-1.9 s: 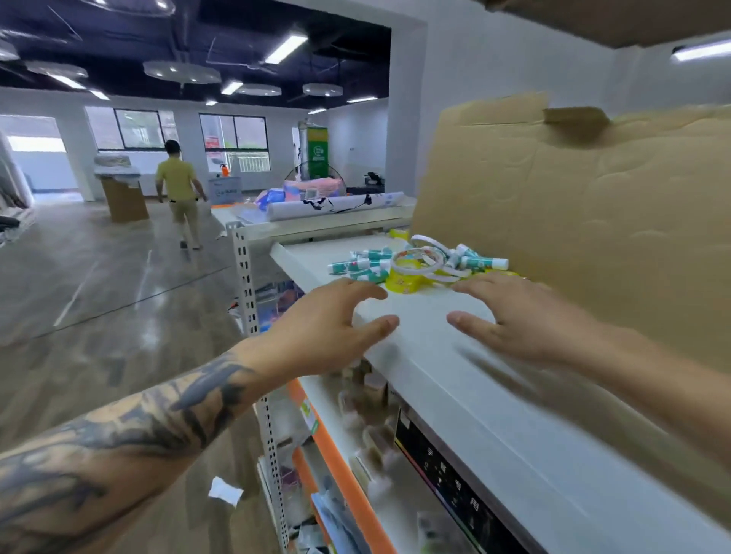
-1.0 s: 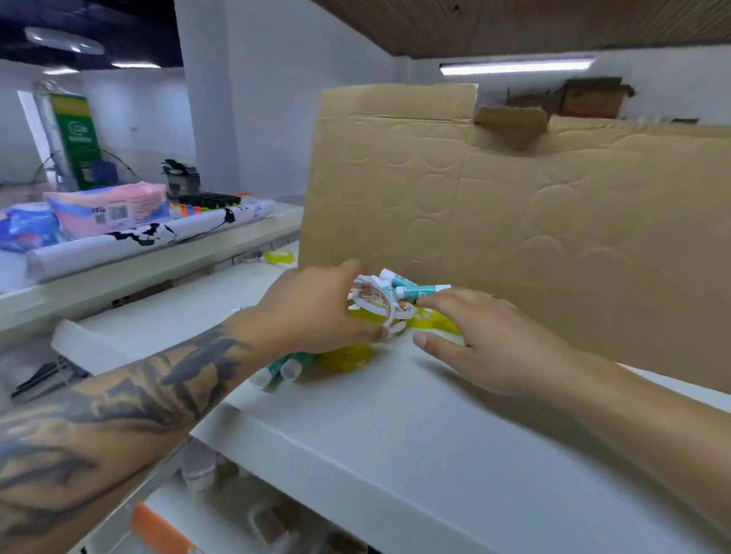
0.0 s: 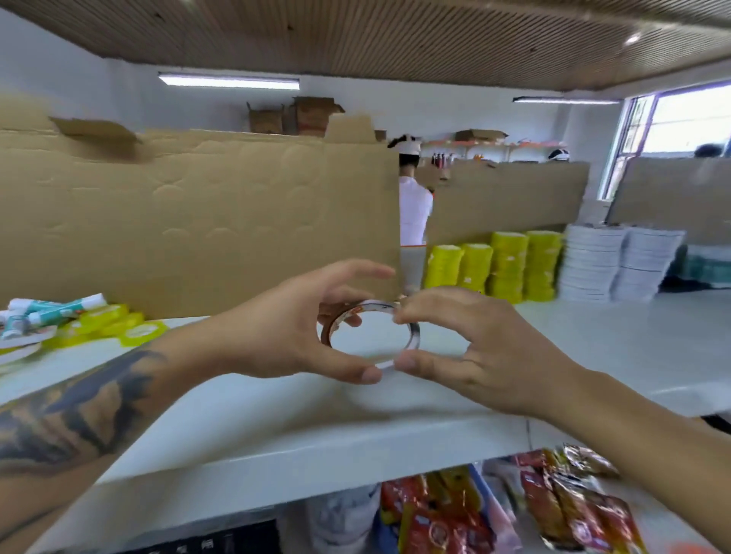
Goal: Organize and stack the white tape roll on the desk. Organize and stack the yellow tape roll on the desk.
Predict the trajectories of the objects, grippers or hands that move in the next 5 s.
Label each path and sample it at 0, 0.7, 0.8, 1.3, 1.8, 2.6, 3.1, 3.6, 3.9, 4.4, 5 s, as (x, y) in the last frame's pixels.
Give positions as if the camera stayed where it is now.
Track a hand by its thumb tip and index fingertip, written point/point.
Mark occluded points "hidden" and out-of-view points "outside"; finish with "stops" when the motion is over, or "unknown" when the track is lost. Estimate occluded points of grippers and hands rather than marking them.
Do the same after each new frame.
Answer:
white tape roll: (370, 335) (717, 332) outside (704, 228) (656, 222) stops
yellow tape roll: (143, 332) (143, 332) (143, 332) (143, 332) (143, 332) (143, 332) (143, 332) (143, 332) (143, 332) (147, 339) (250, 350)
left hand: (372, 378)/(390, 279) outside/(727, 293) outside (717, 328)/(661, 302) (701, 337)/(662, 311) (703, 334)/(657, 306) (577, 364)/(510, 329) (258, 369)/(250, 334) (108, 370)/(113, 337) (143, 348)/(145, 341) (258, 368)/(262, 321)
right hand: (396, 355)/(394, 323) outside outside (730, 240)/(730, 242) (680, 220)/(676, 223) (692, 254)/(678, 233) (590, 343)/(554, 303) (295, 364)/(287, 324) (136, 370)/(145, 333) (158, 385)/(175, 339) (305, 375)/(297, 327)

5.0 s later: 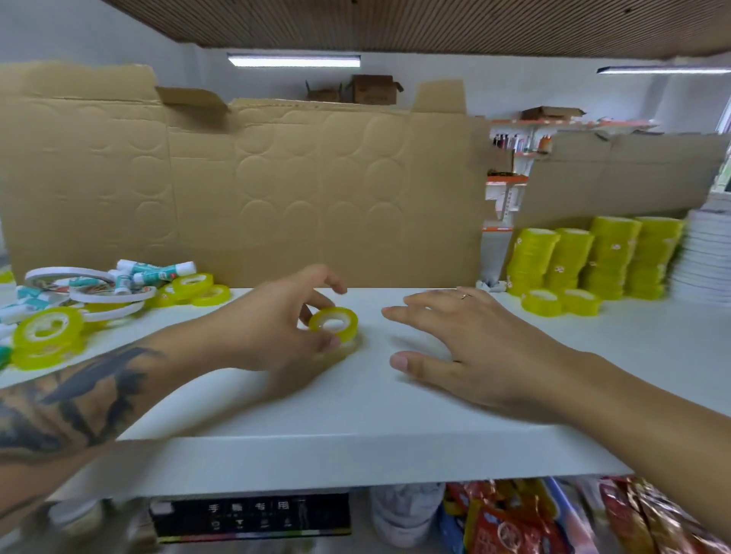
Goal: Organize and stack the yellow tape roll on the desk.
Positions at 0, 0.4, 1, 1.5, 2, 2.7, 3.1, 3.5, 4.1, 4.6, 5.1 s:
yellow tape roll: (333, 324) (485, 317) (591, 262) (583, 278) (581, 289) stops
yellow tape roll: (192, 284) (192, 284) (192, 284) (192, 284) (192, 284) (192, 284) (192, 284) (202, 281) (240, 281) (288, 311) (339, 306)
left hand: (341, 343)/(346, 296) (501, 341)/(506, 261) (622, 303)/(601, 229) (592, 351)/(554, 312) (591, 353)/(554, 312) (574, 339)/(539, 317) (341, 311)/(329, 281) (220, 286)/(201, 278) (242, 302)/(238, 287) (284, 334)/(276, 288) (310, 338)/(323, 279)
right hand: (394, 355)/(380, 305) (524, 327)/(506, 293) (619, 269)/(612, 264) (597, 282)/(599, 281) (592, 293)/(591, 287) (571, 298)/(550, 285) (406, 318)/(390, 286) (297, 327)/(293, 293) (304, 325)/(298, 288) (301, 327)/(303, 303) (348, 322)/(349, 300)

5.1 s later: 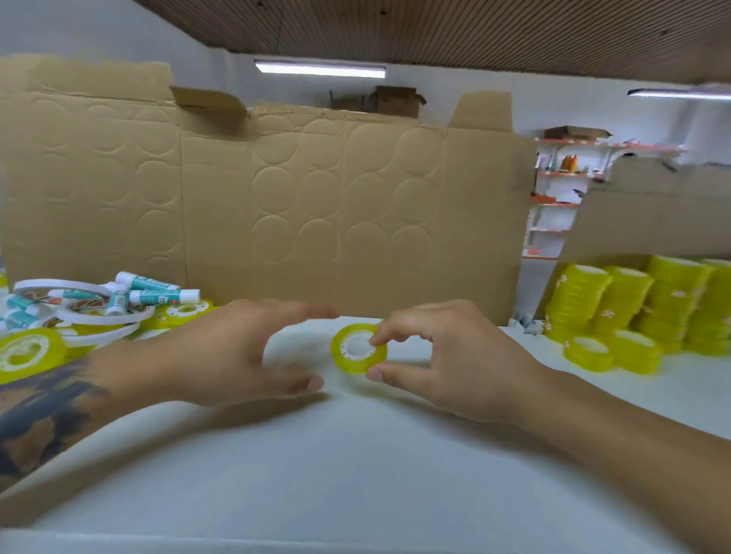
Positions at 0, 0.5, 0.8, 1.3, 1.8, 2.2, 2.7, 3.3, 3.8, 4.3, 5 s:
yellow tape roll: (359, 347) (597, 317) (608, 325) (600, 333) (598, 334) (595, 334) stops
yellow tape roll: (224, 316) (224, 316) (224, 316) (224, 316) (224, 316) (224, 316) (224, 316) (224, 316) (236, 321) (314, 328) (623, 325)
left hand: (323, 386)/(342, 313) (574, 404)/(552, 347) (586, 421)/(561, 367) (584, 423)/(558, 367) (582, 423)/(555, 368) (581, 422)/(555, 369) (566, 415)/(540, 365) (250, 330)/(237, 308) (239, 321)/(233, 321) (312, 350)/(312, 318) (593, 399)/(554, 330)
right hand: (370, 371)/(371, 340) (613, 336)/(607, 317) (623, 340)/(620, 325) (614, 349)/(614, 337) (613, 342)/(610, 338) (615, 343)/(610, 339) (616, 351)/(597, 331) (344, 371)/(331, 325) (286, 370)/(284, 333) (347, 344)/(348, 314) (635, 345)/(641, 331)

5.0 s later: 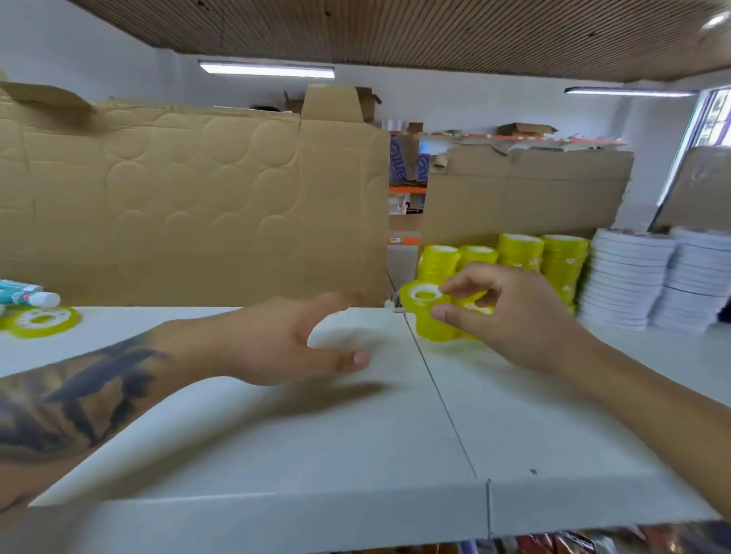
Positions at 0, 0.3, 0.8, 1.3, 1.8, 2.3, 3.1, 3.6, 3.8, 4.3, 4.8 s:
yellow tape roll: (425, 296) (482, 287) (482, 305) hidden hidden hidden (481, 304) stops
yellow tape roll: (42, 321) (42, 321) (42, 321) (42, 321) (42, 321) (40, 337) (91, 337) (334, 325) (418, 315) (569, 215) (566, 235)
left hand: (369, 362)/(372, 305) (402, 390)/(407, 338) (402, 393)/(408, 345) (313, 363)/(315, 326) (53, 341)/(43, 324) (46, 345)/(27, 340) (79, 357)/(96, 296) (306, 352)/(323, 288) (413, 342)/(417, 282) (474, 381)/(454, 338) (476, 384)/(456, 340)
right hand: (432, 312)/(439, 300) (483, 301)/(495, 291) (483, 317)/(495, 310) (418, 310)/(423, 289) (124, 360)/(136, 300) (85, 371)/(116, 323) (106, 348)/(136, 297) (342, 335)/(350, 315) (436, 331)/(437, 314) (572, 221)/(578, 214) (576, 234)/(581, 234)

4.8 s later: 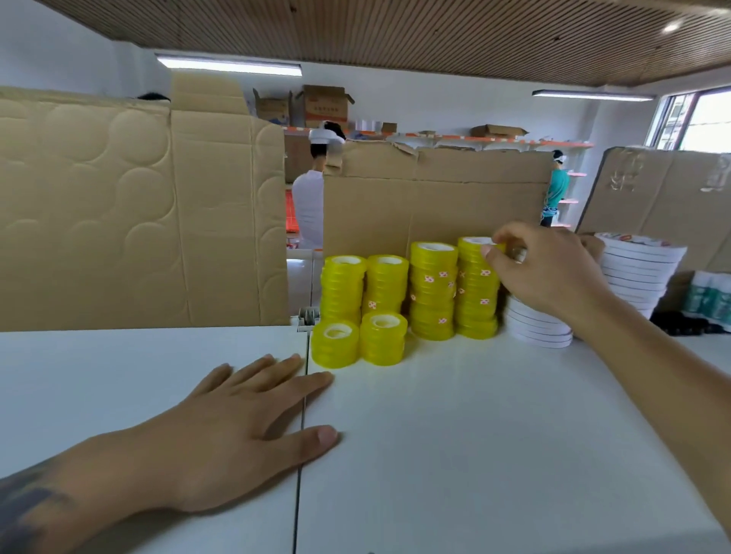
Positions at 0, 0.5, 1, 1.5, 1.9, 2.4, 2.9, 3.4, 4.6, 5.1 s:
yellow tape roll: outside outside outside outside outside outside (88, 402) (323, 307) (329, 327) (329, 327)
left hand: (331, 433)/(339, 370) (314, 417)/(322, 358) outside outside outside outside (46, 464)/(112, 332) (249, 434)/(268, 356) (5, 418)/(55, 355) outside
right hand: (486, 243)/(496, 243) (461, 252)/(465, 238) (46, 369)/(71, 320) outside outside outside (54, 437)/(83, 398) (318, 315)/(330, 309) (101, 370)/(138, 332) outside

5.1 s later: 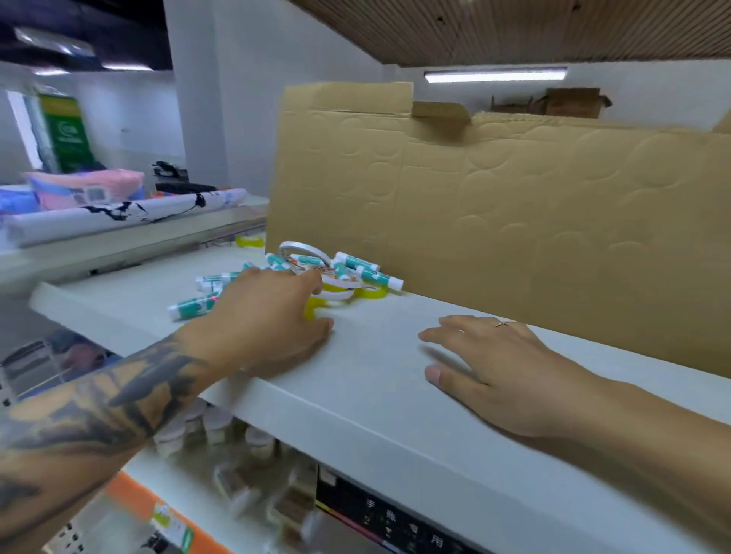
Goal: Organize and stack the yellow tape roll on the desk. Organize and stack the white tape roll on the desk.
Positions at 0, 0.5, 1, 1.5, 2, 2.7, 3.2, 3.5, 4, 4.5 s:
yellow tape roll: (311, 310) (308, 324) (492, 360) outside outside outside outside hidden hidden hidden
white tape roll: (305, 254) (305, 254) (305, 254) (305, 254) (305, 254) (305, 254) (305, 254) (305, 254) (305, 248) (316, 265)
left hand: (336, 319)/(320, 289) (330, 331)/(319, 325) (483, 380)/(492, 334) outside outside outside (564, 371)/(532, 325) (377, 309)/(363, 276) (337, 278)/(327, 278) (330, 263)/(321, 263)
right hand: (431, 364)/(419, 329) (407, 357)/(400, 327) (532, 386)/(506, 339) outside outside outside (706, 370)/(660, 323) (463, 357)/(448, 311) (413, 361)/(410, 317) (443, 372)/(441, 327)

